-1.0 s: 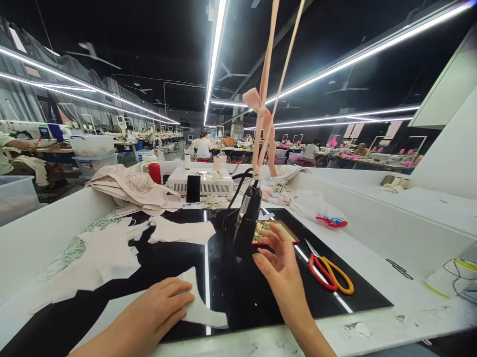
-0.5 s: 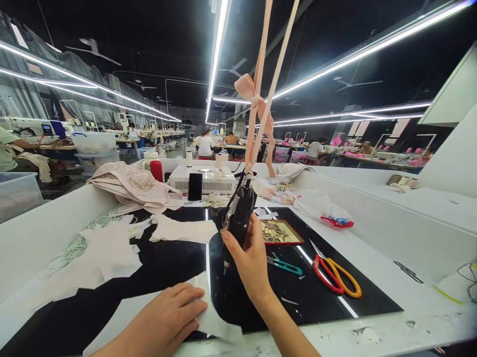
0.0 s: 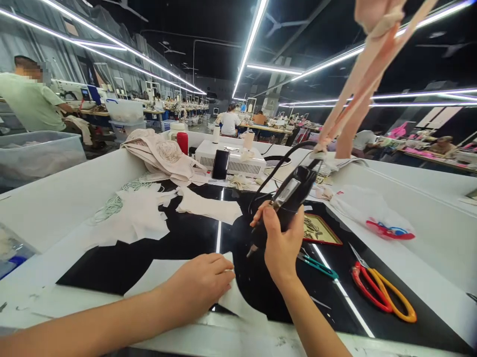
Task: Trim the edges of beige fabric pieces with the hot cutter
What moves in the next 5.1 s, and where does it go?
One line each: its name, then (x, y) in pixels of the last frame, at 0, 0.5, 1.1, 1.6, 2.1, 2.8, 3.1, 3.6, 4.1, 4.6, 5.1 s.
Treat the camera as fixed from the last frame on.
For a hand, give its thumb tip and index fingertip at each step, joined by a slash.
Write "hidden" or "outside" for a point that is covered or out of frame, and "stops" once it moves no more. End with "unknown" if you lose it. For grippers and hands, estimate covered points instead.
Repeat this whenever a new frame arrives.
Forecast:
black handheld hot cutter: (287, 203) (262, 198) (260, 198) (259, 197) (263, 198) (256, 196) (251, 194) (247, 194) (253, 197) (245, 193) (253, 196)
right hand: (264, 203)/(272, 205) (253, 202)/(258, 193) (251, 202)/(256, 192) (251, 201)/(254, 192) (255, 202)/(258, 195) (249, 201)/(251, 193) (245, 198)/(246, 191) (242, 198)/(243, 192) (250, 201)/(248, 192) (240, 198)/(240, 190) (249, 198)/(248, 190)

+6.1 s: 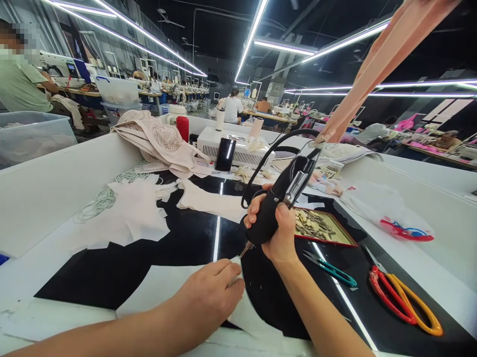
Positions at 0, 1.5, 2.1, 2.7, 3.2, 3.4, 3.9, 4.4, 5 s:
black handheld hot cutter: (282, 198) (290, 204) (291, 207) (288, 205) (289, 208) (285, 208) (336, 228) (351, 244) (346, 241)
curved beige fabric piece: (190, 297) (184, 300) (184, 300) (184, 301) (184, 301) (179, 299) (182, 280) stops
left hand: (229, 285)/(233, 293) (240, 295)/(235, 294) (235, 297)/(229, 301) (236, 297)/(235, 296) (235, 294)/(237, 294) (224, 288)/(240, 288) (226, 265)/(232, 260) (245, 299)/(251, 306) (250, 290)/(245, 306)
right hand: (279, 202)/(266, 193) (282, 210)/(271, 195) (281, 212)/(273, 198) (274, 213)/(271, 198) (269, 214)/(267, 200) (271, 215)/(270, 205) (301, 230)/(308, 217) (319, 249)/(321, 226) (311, 247)/(314, 230)

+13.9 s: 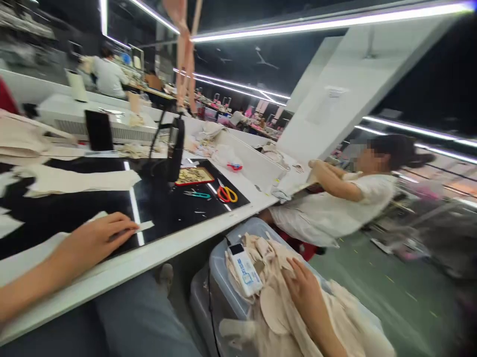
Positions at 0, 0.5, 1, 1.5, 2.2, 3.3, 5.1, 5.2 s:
black handheld hot cutter: (176, 149) (176, 149) (160, 153) (152, 157) (146, 159) (145, 160) (151, 164) (152, 164)
curved beige fabric piece: (63, 248) (57, 262) (60, 260) (57, 260) (58, 258) (60, 258) hidden (51, 259)
left hand: (135, 230)/(137, 234) (123, 237)/(134, 235) (138, 233)/(145, 233) (134, 233)/(142, 233) (127, 233)/(131, 240) (127, 235)/(132, 241) unknown
right hand: (282, 271)/(281, 258) (184, 187)/(208, 160) (146, 171)/(162, 162) (141, 172)/(159, 160) (142, 171)/(153, 165) (143, 172)/(151, 166) (136, 174)/(153, 172) (139, 176)/(154, 171)

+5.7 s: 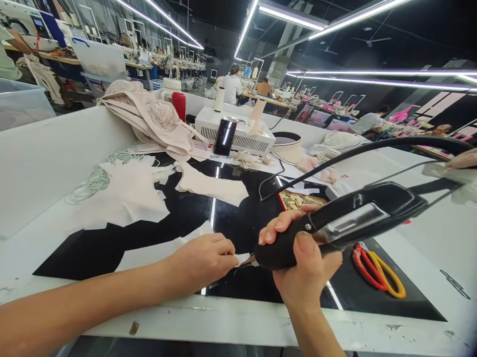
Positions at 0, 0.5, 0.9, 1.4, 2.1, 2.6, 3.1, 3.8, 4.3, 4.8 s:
black handheld hot cutter: (337, 224) (337, 226) (331, 217) (325, 181) (368, 195) (363, 226) (347, 227) (344, 225) (337, 214) (333, 214)
curved beige fabric piece: (175, 254) (174, 254) (172, 255) (191, 243) (176, 252) (177, 253) (175, 253) (175, 252) (183, 271) (195, 282)
left hand: (229, 261)/(237, 265) (228, 261)/(234, 266) (226, 256)/(233, 268) (226, 253)/(237, 264) (229, 259)/(235, 266) (230, 259)/(227, 270) (226, 258)/(228, 270) (234, 260)/(236, 264) (201, 253)/(201, 262) (229, 265)/(240, 246)
right hand: (294, 226)/(304, 212) (295, 226)/(306, 211) (302, 216)/(310, 201) (369, 148)/(356, 149) (356, 221)/(378, 167) (300, 209)/(361, 206) (297, 220)/(353, 202) (296, 217)/(339, 208) (300, 206)/(327, 207) (299, 208)/(323, 206)

